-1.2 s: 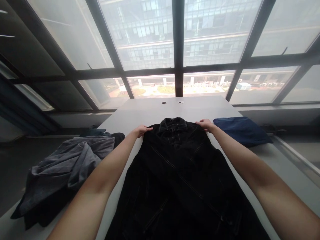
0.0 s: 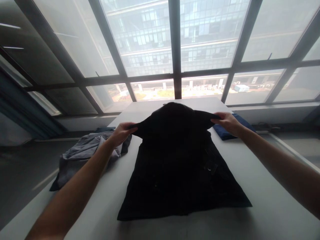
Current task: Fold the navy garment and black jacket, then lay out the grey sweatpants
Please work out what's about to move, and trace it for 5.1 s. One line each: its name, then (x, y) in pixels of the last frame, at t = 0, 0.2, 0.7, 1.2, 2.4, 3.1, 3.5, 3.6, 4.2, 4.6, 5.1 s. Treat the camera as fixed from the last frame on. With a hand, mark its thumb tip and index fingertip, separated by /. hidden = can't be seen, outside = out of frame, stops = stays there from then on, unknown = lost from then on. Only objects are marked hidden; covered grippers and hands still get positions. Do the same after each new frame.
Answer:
black jacket: (179, 167) (182, 179) (182, 179) (182, 180) (185, 177) (182, 178) stops
left hand: (138, 129)/(139, 127) (136, 163)/(141, 160) (136, 182)/(143, 179) (164, 153)/(167, 144) (188, 161)/(196, 156) (178, 145)/(176, 135) (161, 140)/(158, 135) (159, 140)/(156, 135) (182, 166)/(183, 152) (187, 186)/(191, 169) (188, 187)/(191, 169)
right hand: (208, 121)/(209, 119) (222, 153)/(218, 150) (231, 169)/(218, 165) (202, 153)/(194, 143) (213, 136)/(210, 135) (191, 145)/(195, 135) (191, 145)/(196, 136) (193, 145)/(197, 136) (188, 160)/(184, 148) (189, 172)/(183, 159) (190, 174)/(186, 161)

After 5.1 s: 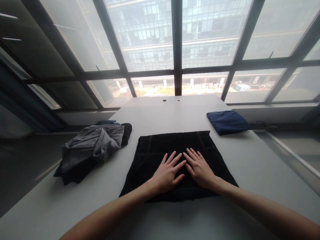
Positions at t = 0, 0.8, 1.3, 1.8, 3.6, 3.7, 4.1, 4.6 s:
black jacket: (178, 167) (178, 167) (178, 167) (180, 168) (162, 169) (159, 170) (153, 169) (150, 170)
left hand: (184, 176)/(187, 161) (182, 146)/(180, 135) (182, 144)/(179, 136) (189, 155)/(181, 142) unknown
right hand: (186, 165)/(183, 153) (187, 165)/(183, 154) (215, 146)/(214, 142) (213, 147)/(212, 151) (161, 136)/(164, 127) (157, 137)/(161, 126) (137, 150)/(150, 134) (149, 137)/(150, 125)

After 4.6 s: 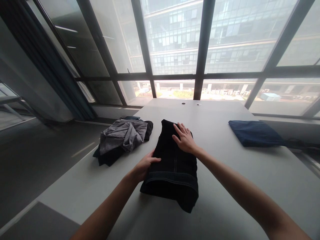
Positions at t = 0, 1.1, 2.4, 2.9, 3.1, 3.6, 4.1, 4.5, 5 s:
black jacket: (173, 165) (170, 166) (170, 166) (170, 166) (170, 166) (169, 163) (193, 157) (200, 155) (202, 153)
left hand: (163, 161)/(165, 148) (183, 208)/(194, 189) (171, 139)/(172, 131) (171, 165)/(174, 152) (170, 161)/(174, 148) (174, 138)/(176, 131) (178, 140)/(174, 143) (180, 142)/(180, 146) (183, 144)/(184, 146)
right hand: (173, 135)/(174, 124) (170, 138)/(169, 132) (176, 138)/(181, 130) (172, 168)/(170, 154) (175, 170)/(172, 156) (177, 205)/(166, 178) (232, 167)/(216, 161) (230, 152)/(229, 158) (229, 153)/(227, 152)

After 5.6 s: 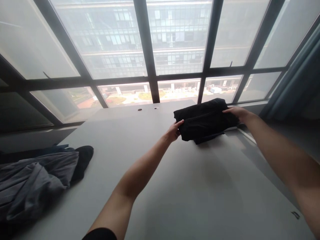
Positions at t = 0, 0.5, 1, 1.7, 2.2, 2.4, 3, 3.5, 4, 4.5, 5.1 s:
black jacket: (205, 121) (208, 125) (200, 129) stops
grey sweatpants: (33, 181) (33, 181) (33, 181) (33, 181) (33, 181) (33, 181) (33, 181) (44, 184) (39, 184) (139, 163) (142, 164)
left hand: (185, 120)/(185, 121) (191, 120)/(186, 113) (200, 127)/(197, 120) (149, 159)/(150, 151) (151, 161)/(153, 153) (152, 161)/(153, 154) (126, 153)/(128, 148) (73, 184)/(54, 175) (48, 178)/(52, 170) (136, 192)/(140, 188) (140, 193)/(134, 169)
right hand: (223, 112)/(221, 115) (219, 111)/(221, 109) (201, 119)/(203, 115) (151, 159)/(152, 149) (153, 160)/(152, 153) (153, 161)/(152, 154) (154, 161)/(153, 155) (155, 160)/(154, 155) (155, 160)/(154, 154) (156, 155)/(155, 150) (151, 169)/(142, 159)

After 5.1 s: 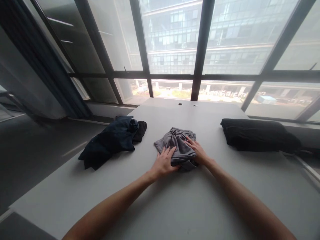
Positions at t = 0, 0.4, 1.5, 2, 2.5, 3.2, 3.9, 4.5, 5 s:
grey sweatpants: (177, 147) (192, 147) (195, 151) (199, 152) (200, 153) (196, 152) (198, 161) (209, 179) (211, 177)
left hand: (179, 166)/(176, 147) (170, 148)/(176, 137) (173, 138)/(172, 137) (152, 131)/(153, 128) (172, 143)/(169, 134) (150, 133)/(148, 135) (158, 159)/(163, 144) (145, 162)/(150, 152) (164, 164)/(170, 154)
right hand: (188, 153)/(182, 142) (193, 159)/(194, 151) (217, 149)/(216, 148) (237, 157)/(236, 157) (239, 159)/(237, 158) (240, 158)/(239, 158) (244, 165)/(240, 156) (266, 179)/(265, 171) (231, 144)/(239, 133)

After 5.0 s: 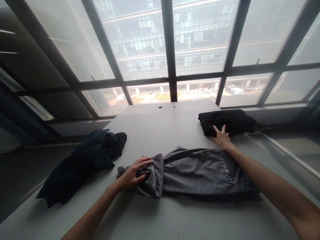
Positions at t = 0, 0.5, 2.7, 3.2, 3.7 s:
black jacket: (226, 122) (216, 113) stops
grey sweatpants: (193, 173) (192, 174) (195, 183) (195, 179) (194, 172)
folded navy garment: (225, 133) (217, 121) hidden hidden hidden
left hand: (147, 174)/(153, 162) (147, 173)/(152, 162) (88, 192)/(97, 183) (97, 150)/(98, 147) (120, 133)/(119, 128)
right hand: (210, 137)/(214, 126) (204, 125)/(208, 118) unknown

